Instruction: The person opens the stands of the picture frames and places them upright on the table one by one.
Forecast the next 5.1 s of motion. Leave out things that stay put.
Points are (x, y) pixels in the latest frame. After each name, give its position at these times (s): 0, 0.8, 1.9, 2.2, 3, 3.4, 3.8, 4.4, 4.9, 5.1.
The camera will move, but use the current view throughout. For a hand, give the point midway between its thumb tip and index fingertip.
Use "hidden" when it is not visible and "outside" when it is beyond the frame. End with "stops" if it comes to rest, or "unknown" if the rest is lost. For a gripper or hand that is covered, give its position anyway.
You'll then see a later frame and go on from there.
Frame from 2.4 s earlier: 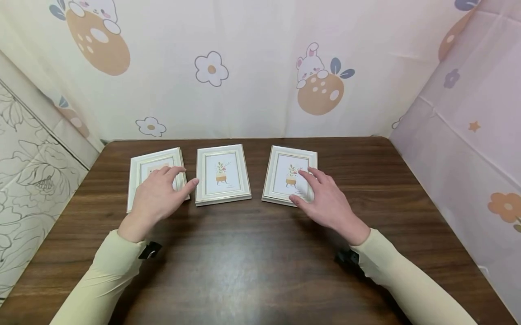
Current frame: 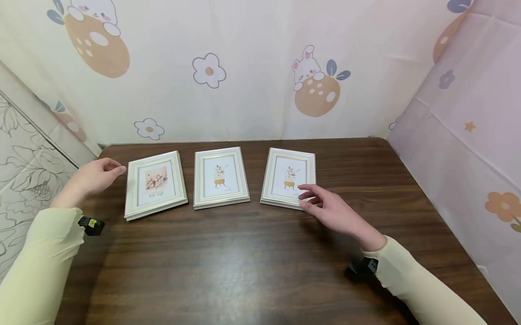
white picture frame with pink flower photo: (155, 184) (155, 184) (156, 184) (156, 184) (153, 185) (152, 183) (147, 178) (144, 174) (144, 172) (144, 169)
left hand: (126, 166) (129, 166) (137, 171) (136, 170) (134, 169) (131, 165) (124, 156) (118, 146) (114, 145) (112, 145)
right hand: (308, 197) (306, 207) (315, 216) (317, 214) (317, 212) (316, 211) (316, 209) (314, 205) stops

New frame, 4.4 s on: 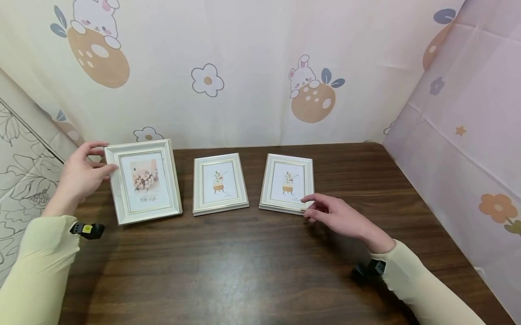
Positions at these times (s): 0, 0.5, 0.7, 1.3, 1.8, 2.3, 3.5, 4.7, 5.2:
white picture frame with pink flower photo: (145, 181) (145, 179) (145, 176) (153, 171) (171, 174) (189, 176) (220, 183) (243, 190) (245, 192)
left hand: (118, 154) (115, 154) (113, 153) (116, 147) (140, 147) (162, 146) (203, 145) (230, 148) (233, 148)
right hand: (312, 209) (310, 206) (309, 206) (306, 205) (305, 206) (297, 207) (280, 204) (261, 198) (261, 198)

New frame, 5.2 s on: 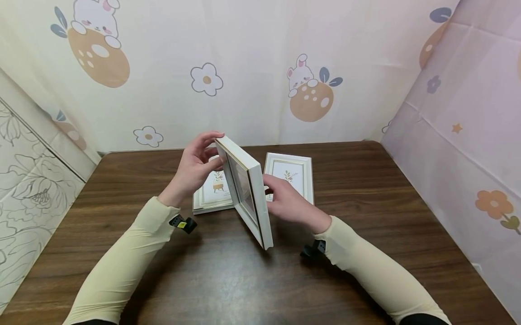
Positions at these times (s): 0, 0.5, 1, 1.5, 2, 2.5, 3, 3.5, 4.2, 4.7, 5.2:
white picture frame with pink flower photo: (244, 190) (245, 191) (244, 192) (240, 195) (237, 197) (235, 199) (236, 199) (230, 195) (216, 185) (199, 178) (181, 169)
left hand: (232, 146) (231, 149) (231, 149) (229, 151) (226, 153) (226, 155) (226, 155) (217, 153) (193, 150) (170, 148) (145, 145)
right hand: (260, 195) (259, 196) (260, 195) (262, 193) (266, 192) (267, 192) (267, 193) (273, 194) (287, 194) (296, 195) (305, 195)

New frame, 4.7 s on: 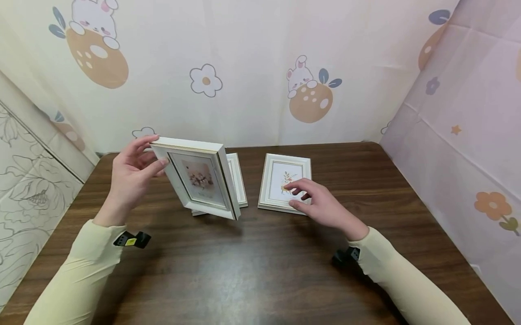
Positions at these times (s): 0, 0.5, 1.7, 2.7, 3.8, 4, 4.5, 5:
white picture frame with pink flower photo: (198, 179) (180, 170) (141, 165) (142, 169) stops
left hand: (169, 149) (144, 146) (106, 149) (106, 152) (90, 153) (95, 153) (139, 157) (177, 161)
right hand: (296, 196) (304, 196) (319, 193) (319, 194) (316, 198) (314, 199) (311, 203) (308, 207)

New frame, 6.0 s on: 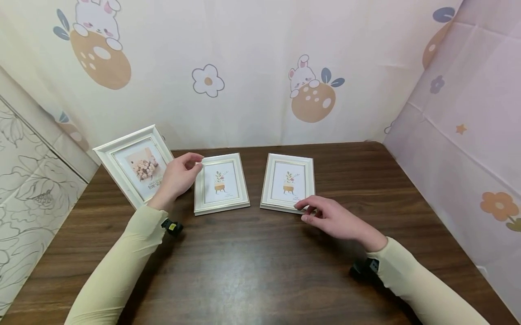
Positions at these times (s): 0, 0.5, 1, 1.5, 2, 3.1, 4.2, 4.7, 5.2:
left hand: (209, 161) (211, 157) (215, 158) (211, 160) (212, 161) (207, 160) (206, 156) (204, 152) (206, 148)
right hand: (307, 214) (305, 214) (306, 214) (304, 214) (305, 213) (312, 209) (325, 196) (330, 194) (327, 192)

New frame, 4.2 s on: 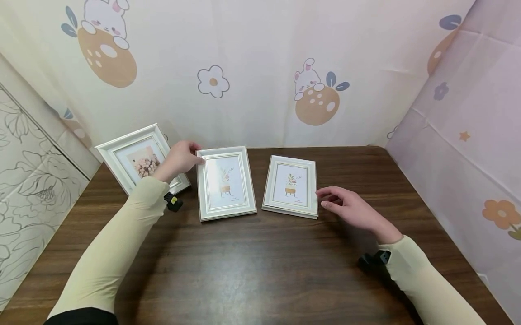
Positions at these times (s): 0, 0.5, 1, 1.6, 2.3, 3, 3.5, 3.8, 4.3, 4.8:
white picture frame with potted plant print: (225, 181) (225, 181) (225, 181) (227, 180) (226, 180) (227, 186) (229, 196) (229, 203) (223, 211) (222, 216)
left hand: (209, 156) (207, 152) (209, 149) (211, 146) (210, 146) (207, 147) (209, 151) (211, 155) (213, 158) (216, 158)
right hand: (328, 199) (332, 197) (330, 195) (327, 198) (325, 200) (313, 208) (305, 210) (295, 215) (280, 217) (269, 211)

